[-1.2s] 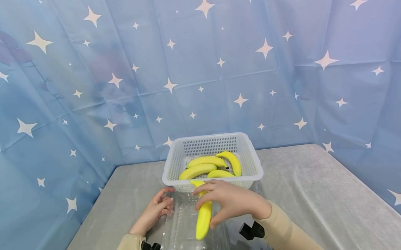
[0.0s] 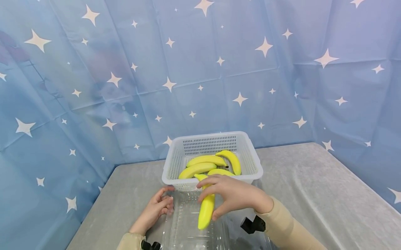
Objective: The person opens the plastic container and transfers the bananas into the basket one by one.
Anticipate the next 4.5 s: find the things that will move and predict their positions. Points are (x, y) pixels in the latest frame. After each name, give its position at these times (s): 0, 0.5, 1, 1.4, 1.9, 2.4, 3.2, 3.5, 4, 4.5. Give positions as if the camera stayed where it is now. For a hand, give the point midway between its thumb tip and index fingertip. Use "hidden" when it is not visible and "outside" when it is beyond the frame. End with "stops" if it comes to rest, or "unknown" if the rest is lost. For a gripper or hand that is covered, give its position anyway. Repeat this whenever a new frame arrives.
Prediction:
yellow banana: (207, 203) (211, 197) (213, 192) (215, 190) (218, 186) (219, 183) (221, 180) (222, 179) (224, 177) (225, 175)
right hand: (211, 212) (214, 206) (217, 202) (219, 199) (220, 195) (222, 192) (223, 189) (224, 188) (226, 185) (226, 184)

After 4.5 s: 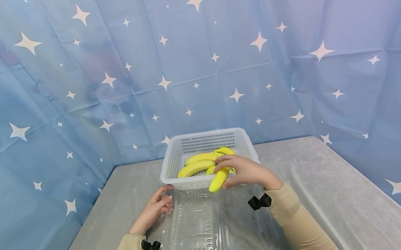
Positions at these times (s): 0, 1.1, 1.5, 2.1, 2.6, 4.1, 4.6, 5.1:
yellow banana: (222, 173) (224, 170) (225, 169) (225, 166) stops
right hand: (224, 181) (224, 177) (224, 176) (225, 174) (225, 171) (227, 166) stops

